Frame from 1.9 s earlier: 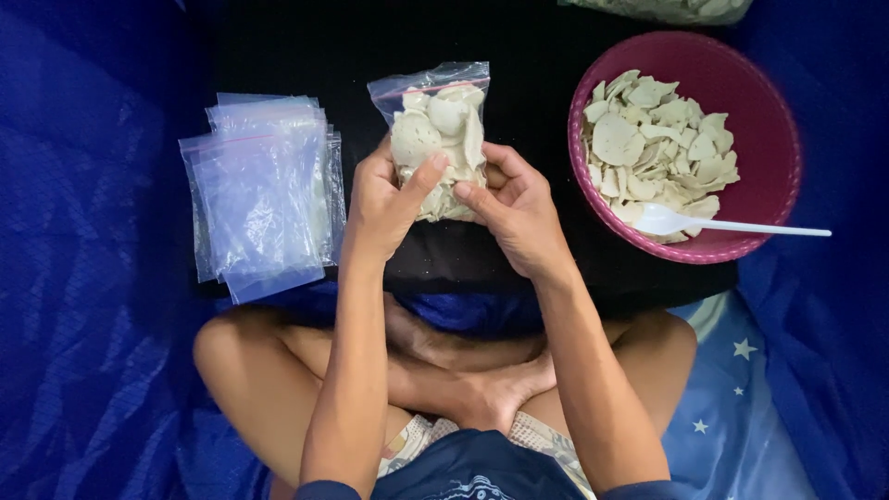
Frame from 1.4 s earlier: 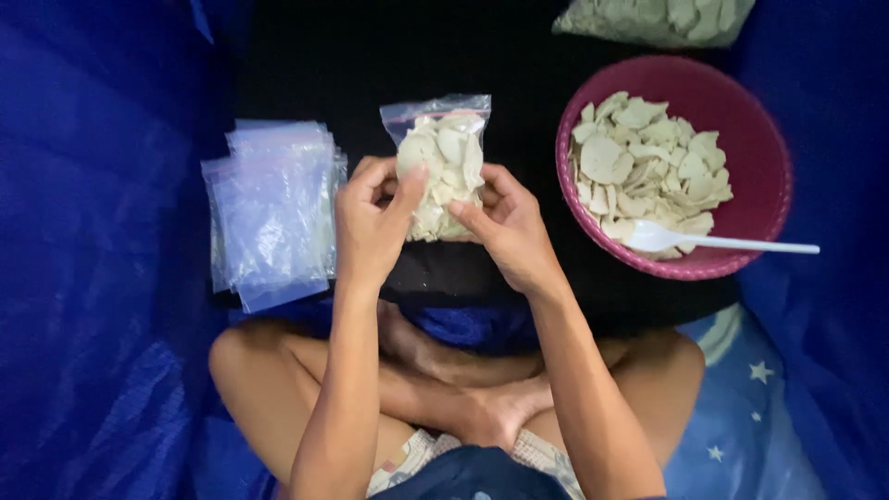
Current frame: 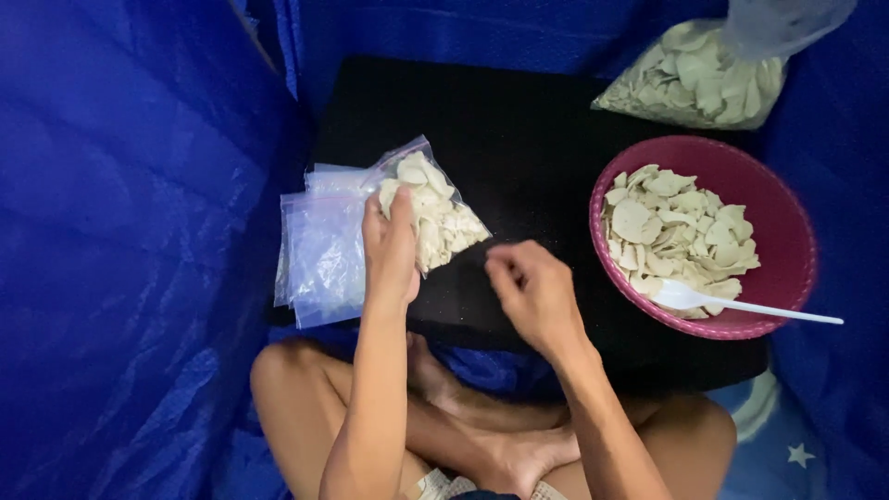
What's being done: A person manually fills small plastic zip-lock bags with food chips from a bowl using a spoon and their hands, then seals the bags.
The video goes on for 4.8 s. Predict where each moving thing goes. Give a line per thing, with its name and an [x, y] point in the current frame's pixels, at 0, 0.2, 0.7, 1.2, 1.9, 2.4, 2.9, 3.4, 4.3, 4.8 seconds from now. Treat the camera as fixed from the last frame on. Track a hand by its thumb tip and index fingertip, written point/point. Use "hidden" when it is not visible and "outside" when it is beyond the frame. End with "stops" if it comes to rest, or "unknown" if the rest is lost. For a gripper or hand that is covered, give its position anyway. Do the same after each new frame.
small zip-lock bag filled with chips: [432, 208] [428, 213] [441, 217] [441, 210] [436, 262] [433, 289] [454, 309] [456, 305] [463, 302] [448, 227]
left hand: [408, 187]/[401, 182] [401, 190]/[389, 185] [422, 188]/[398, 192] [424, 186]/[406, 179] [432, 237]/[438, 213] [430, 275]/[434, 238] [462, 306]/[469, 254] [467, 306]/[467, 248] [467, 300]/[469, 251] [437, 213]/[423, 195]
right hand: [490, 266]/[488, 257] [487, 280]/[481, 273] [477, 288]/[462, 273] [517, 283]/[510, 269] [482, 281]/[485, 276] [489, 285]/[493, 288] [491, 259]/[483, 257] [502, 239]/[500, 283] [519, 240]/[509, 223] [517, 244]/[493, 232]

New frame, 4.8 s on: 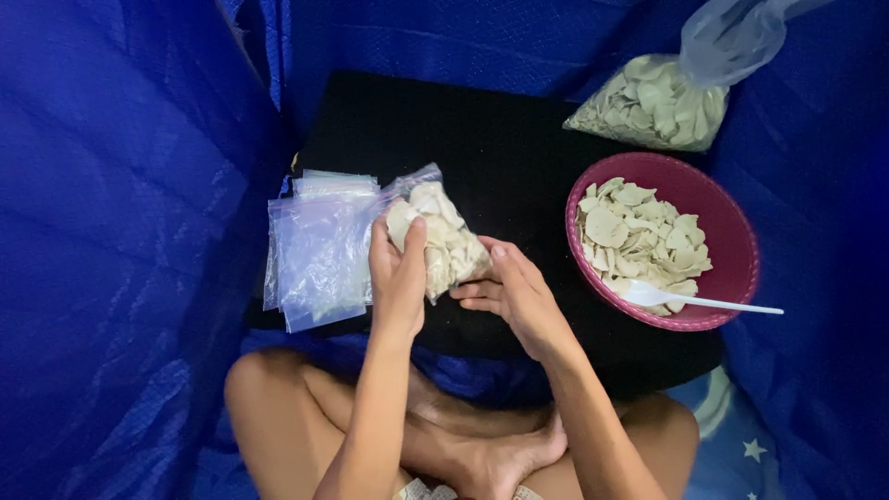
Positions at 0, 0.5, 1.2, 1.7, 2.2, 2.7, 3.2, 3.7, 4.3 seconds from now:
small zip-lock bag filled with chips: [435, 233] [434, 221] [467, 248] [476, 249] [473, 252] [468, 262] [459, 269] [457, 265] [416, 191]
left hand: [425, 219]/[411, 204] [429, 215]/[401, 206] [382, 225]/[426, 220] [418, 232]/[433, 228] [409, 239]/[428, 235] [407, 271]/[420, 253] [395, 263]/[408, 258] [399, 259]/[408, 253] [354, 145]/[364, 147]
right hand: [500, 248]/[477, 239] [476, 255]/[465, 253] [525, 250]/[512, 251] [534, 245]/[520, 246] [528, 244]/[515, 245] [523, 245]/[510, 245] [510, 258]/[504, 256] [507, 255]/[503, 254] [461, 216]/[465, 212]

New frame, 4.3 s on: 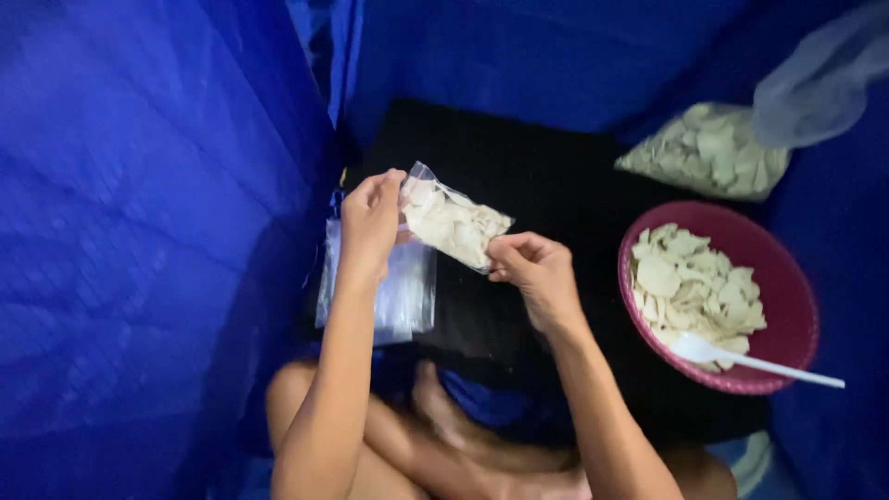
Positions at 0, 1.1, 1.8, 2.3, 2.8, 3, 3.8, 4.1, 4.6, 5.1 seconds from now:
small zip-lock bag filled with chips: [451, 221] [424, 141] [427, 134] [427, 128] [414, 134] stops
left hand: [396, 173]/[404, 175] [395, 121]/[373, 96] [408, 140]/[390, 109] [404, 133]/[382, 100] [351, 231]/[330, 221] [353, 234]/[348, 225] [417, 175]/[414, 147] [418, 162]/[415, 135] [388, 170]/[387, 137] [380, 166]/[383, 146]
right hand: [491, 248]/[495, 245] [446, 173]/[458, 158] [435, 184]/[442, 167] [431, 180]/[439, 163] [430, 192]/[434, 170] [404, 258]/[410, 233] [424, 192]/[431, 166] [420, 195]/[425, 174] [424, 191]/[427, 180] [424, 190]/[435, 175]

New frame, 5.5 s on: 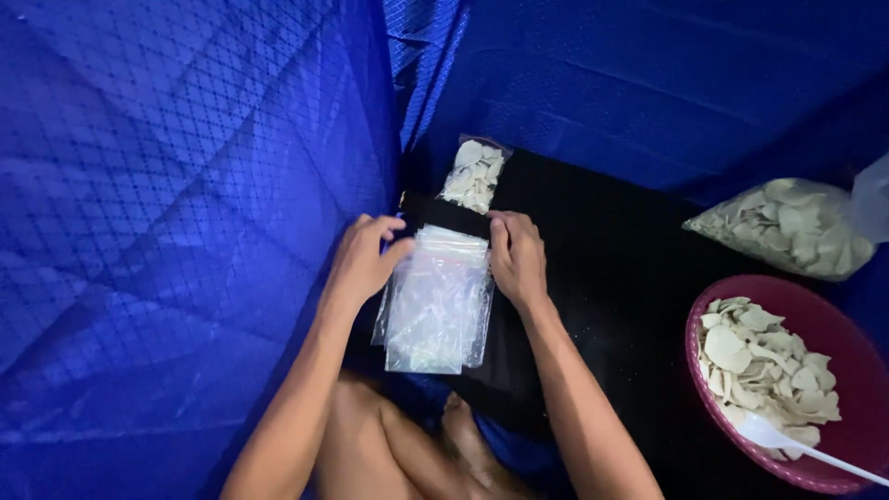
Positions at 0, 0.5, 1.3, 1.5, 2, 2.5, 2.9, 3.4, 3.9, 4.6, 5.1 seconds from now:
empty clear zip-lock bag: [429, 312] [423, 309] [349, 288] [343, 323] [359, 342] [528, 353] [547, 378] [547, 387] [551, 307] [557, 322] [551, 356]
left hand: [408, 247]/[401, 229] [402, 260]/[398, 254] [331, 220]/[350, 206] [338, 262]/[362, 255] [367, 291]/[378, 264] [496, 305]/[500, 274] [521, 317]/[534, 322] [524, 350]/[528, 332] [512, 319]/[508, 316] [545, 354]/[545, 355] [508, 326]/[492, 281]
right hand: [498, 222]/[486, 214] [498, 239]/[496, 221] [449, 289]/[471, 260] [477, 272]/[486, 246] [466, 284]/[481, 271] [549, 332]/[544, 323] [568, 349]/[563, 339] [562, 355]/[560, 340] [586, 334]/[602, 319] [555, 359]/[572, 335] [576, 363]/[592, 348]

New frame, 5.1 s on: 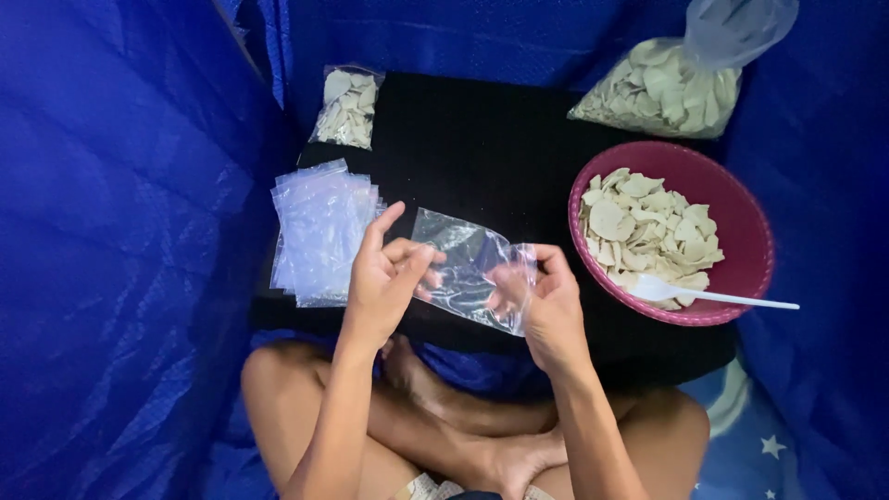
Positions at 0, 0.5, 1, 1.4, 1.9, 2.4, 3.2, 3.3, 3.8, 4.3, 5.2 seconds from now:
empty clear zip-lock bag: [472, 271] [462, 275] [464, 269] [473, 255] [488, 294] [472, 320] [516, 341] [488, 304] [461, 263] [468, 277] [473, 218]
left hand: [424, 252]/[401, 209] [415, 253]/[398, 214] [399, 248]/[387, 216] [412, 249]/[402, 218] [505, 355]/[503, 244] [499, 307]/[483, 234] [480, 282]/[484, 231] [450, 252]/[445, 210] [404, 232]/[390, 196] [422, 243]/[411, 202] [429, 274]/[415, 208]
right hand: [500, 270]/[516, 251] [487, 297]/[466, 293] [498, 291]/[497, 241] [492, 297]/[510, 232] [498, 305]/[485, 292] [506, 300]/[495, 284] [498, 274]/[486, 266] [537, 254]/[508, 242] [503, 288]/[507, 259] [532, 252]/[518, 254] [431, 288]/[469, 242]

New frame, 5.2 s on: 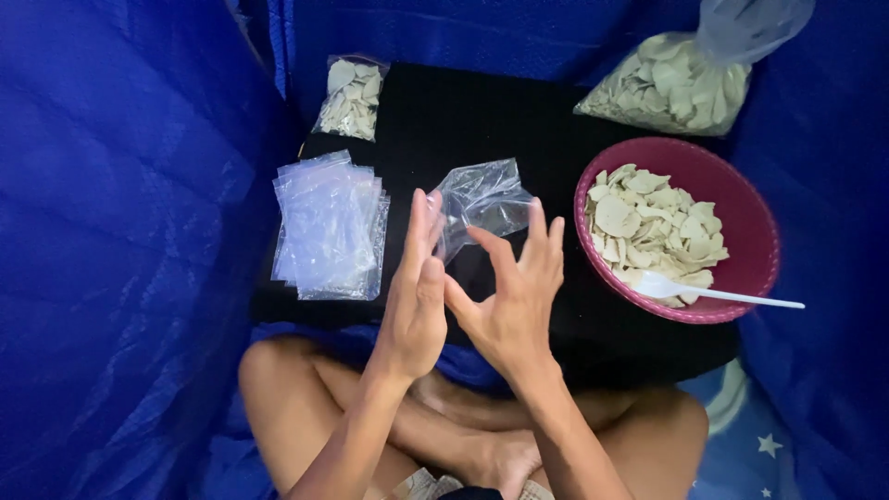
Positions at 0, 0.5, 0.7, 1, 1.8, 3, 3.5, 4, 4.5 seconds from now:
empty clear zip-lock bag: [478, 206] [499, 197] [474, 234] [457, 253] [465, 270] [512, 289] [546, 242] [542, 233] [539, 236]
white plastic spoon: [714, 294] [714, 294] [714, 294] [714, 294] [714, 294] [714, 294] [719, 295] [729, 243] [689, 242]
left hand: [434, 261]/[419, 194] [430, 264]/[436, 216] [432, 256]/[416, 198] [420, 234]/[387, 188] [421, 231]/[399, 187] [537, 342]/[556, 244] [544, 272]/[570, 199] [558, 284]/[558, 189] [554, 291]/[552, 192]
right hand: [435, 276]/[473, 231] [492, 244]/[493, 240] [488, 255]/[485, 257] [509, 261]/[506, 253] [478, 293]/[474, 262] [536, 308]/[511, 301] [739, 299]/[726, 278] [743, 242]/[733, 248] [704, 252]/[693, 249]

